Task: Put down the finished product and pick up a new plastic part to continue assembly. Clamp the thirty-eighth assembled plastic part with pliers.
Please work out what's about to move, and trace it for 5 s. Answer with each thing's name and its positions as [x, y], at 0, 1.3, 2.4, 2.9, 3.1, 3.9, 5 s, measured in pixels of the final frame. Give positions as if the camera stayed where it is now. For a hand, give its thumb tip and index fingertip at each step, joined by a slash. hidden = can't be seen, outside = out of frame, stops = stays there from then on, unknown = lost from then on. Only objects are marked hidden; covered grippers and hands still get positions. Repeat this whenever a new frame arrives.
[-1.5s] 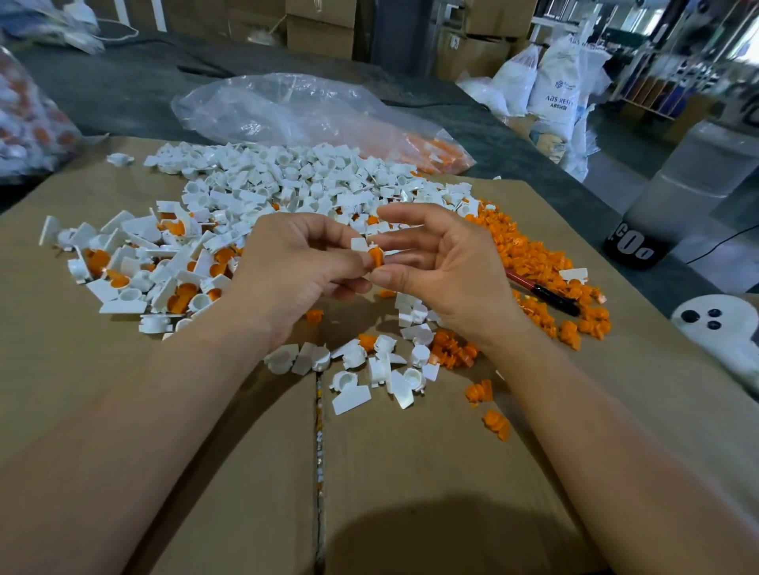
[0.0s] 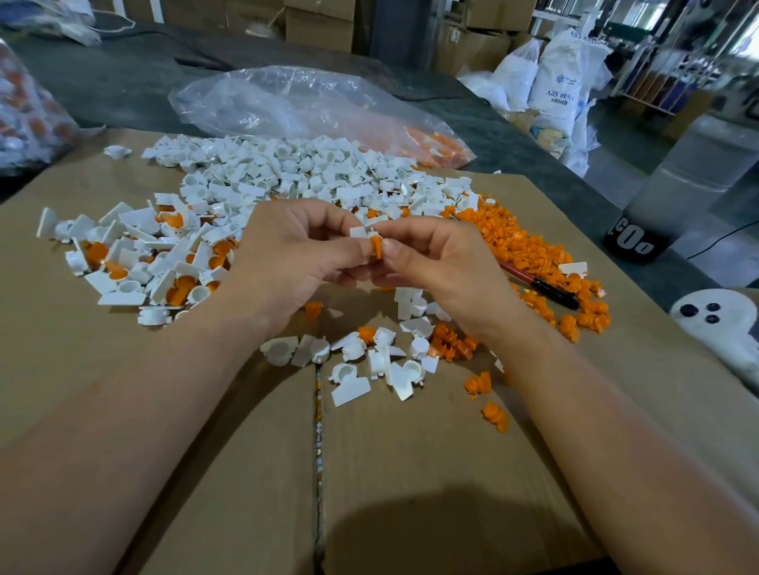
white plastic clip with orange insert: [370, 244] [368, 251] [362, 247] [340, 218] [335, 210] [325, 200] [314, 208]
red-handled pliers with cloth wrap: [529, 281] [529, 281] [473, 263] [490, 192] [435, 205] [389, 231] [371, 239]
left hand: [373, 249]/[370, 242] [369, 263]/[368, 256] [367, 255]/[361, 246] [348, 223]/[339, 214] [345, 213]/[338, 208] [335, 201]/[329, 198] [322, 220]/[318, 213]
right hand: [378, 249]/[362, 226] [367, 266]/[368, 210] [461, 301]/[494, 276] [499, 236]/[493, 231] [448, 240]/[447, 227] [402, 282]/[399, 256] [378, 278]/[388, 270]

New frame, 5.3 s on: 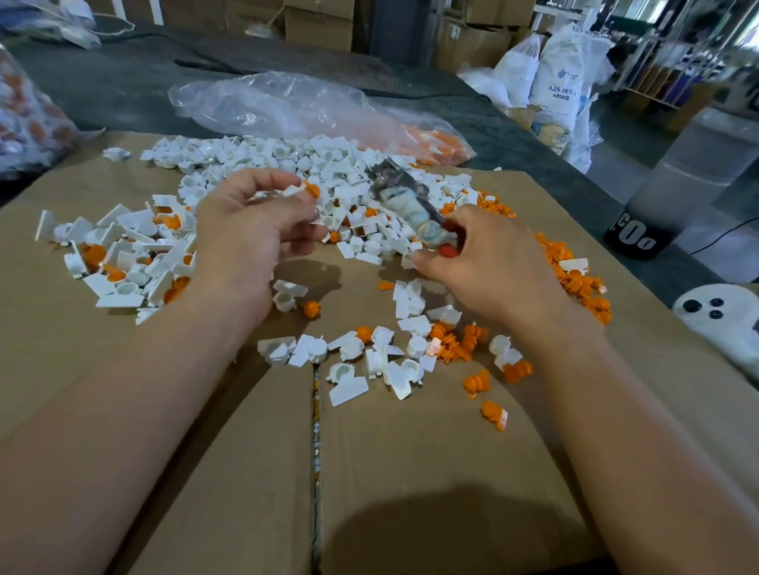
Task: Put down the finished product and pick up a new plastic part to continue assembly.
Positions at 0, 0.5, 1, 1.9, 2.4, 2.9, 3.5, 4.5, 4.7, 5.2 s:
red-handled pliers with cloth wrap: [416, 212] [486, 220] [502, 238] [523, 256] stops
white plastic clip: hidden hidden hidden [412, 263] [398, 271] [382, 251] [363, 252] stops
left hand: [313, 196]/[304, 181] [192, 202]/[229, 149] [192, 207]/[221, 172] [344, 266]/[359, 259] [345, 268]/[362, 263] [380, 249]/[384, 221] [375, 265]/[367, 233] [387, 268]/[379, 236] stops
right hand: [405, 244]/[435, 237] [463, 242]/[504, 226] [475, 261]/[521, 257] [406, 268]/[395, 246] [403, 268]/[390, 256] [379, 257]/[372, 244] [383, 251]/[370, 233] [379, 237]/[380, 238] [377, 239]/[380, 242] [373, 243]/[379, 253]

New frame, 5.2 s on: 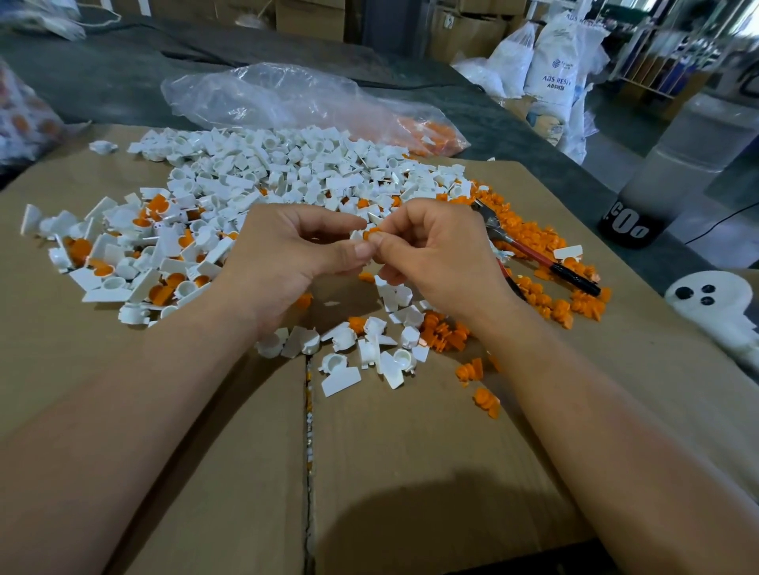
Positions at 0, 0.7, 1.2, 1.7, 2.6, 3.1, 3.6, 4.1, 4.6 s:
left hand: [375, 253]/[374, 224] [361, 229]/[361, 214] [367, 244]/[358, 228] [360, 243]/[355, 239] [354, 254]/[351, 246] [355, 251]/[351, 243] [363, 255]/[356, 246] [361, 256]/[355, 248] [361, 260]/[355, 253]
right hand: [365, 232]/[371, 242] [356, 235]/[368, 234] [351, 247]/[352, 214] [347, 256]/[350, 215] [360, 256]/[353, 210] [366, 257]/[355, 204] [363, 255]/[356, 225] [361, 258]/[360, 231] [358, 270]/[346, 217]

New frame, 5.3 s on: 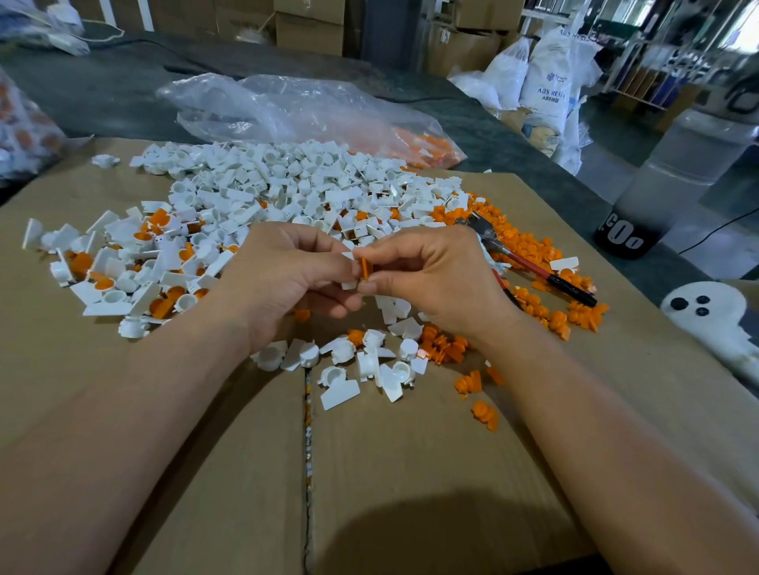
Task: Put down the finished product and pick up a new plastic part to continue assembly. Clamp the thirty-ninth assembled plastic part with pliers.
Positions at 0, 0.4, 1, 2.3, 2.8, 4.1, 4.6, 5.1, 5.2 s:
red-handled pliers with cloth wrap: [508, 255] [508, 255] [508, 255] [491, 250] [445, 191] [371, 239] [363, 245] [355, 241] [364, 236]
white plastic clip: [351, 261] [349, 249] [350, 257] [339, 243] [315, 214] [306, 208] [301, 215] [297, 211] [301, 208]
orange plastic insert: [363, 268] [361, 255] [363, 263] [354, 243] [327, 209] [321, 205] [315, 212] [310, 210] [316, 206]
left hand: [359, 279]/[352, 272] [356, 262]/[349, 259] [361, 268]/[356, 265] [355, 254]/[347, 246] [328, 216]/[325, 217] [320, 210]/[316, 212] [314, 216]/[312, 221] [311, 219]/[308, 220] [318, 221]/[311, 213]
right hand: [360, 283]/[350, 243] [366, 253]/[354, 245] [365, 262]/[360, 265] [480, 277]/[505, 267] [463, 231]/[447, 220] [381, 285]/[394, 279] [358, 278]/[375, 274] [354, 277]/[376, 274] [355, 265]/[389, 271]

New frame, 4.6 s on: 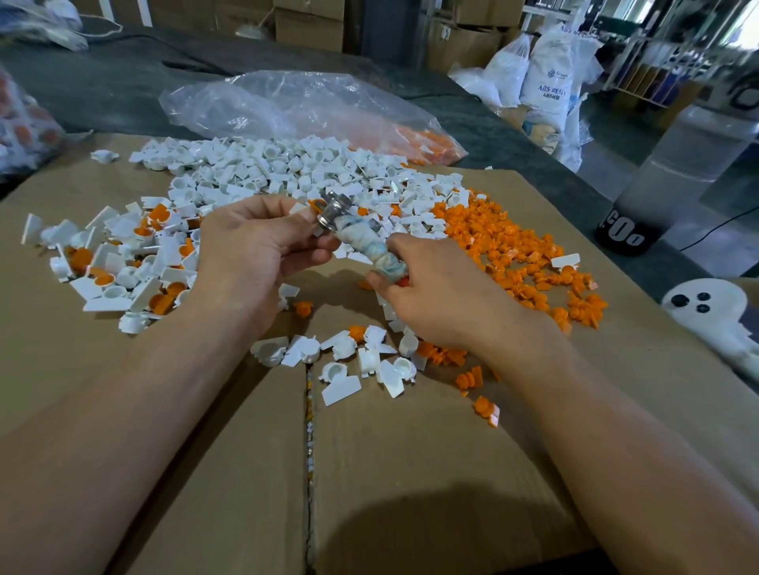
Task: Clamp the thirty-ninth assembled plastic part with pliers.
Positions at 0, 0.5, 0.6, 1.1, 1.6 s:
red-handled pliers with cloth wrap: [364, 239] [356, 236] [365, 231] [472, 216] [481, 240]
left hand: [315, 211]/[312, 216] [311, 214]/[309, 215] [318, 216]/[312, 208] [217, 192]/[235, 160] [199, 222]/[221, 188]
right hand: [358, 274]/[376, 270] [354, 273]/[376, 269] [356, 260]/[390, 267] [450, 239]/[491, 218] [451, 255]/[494, 239]

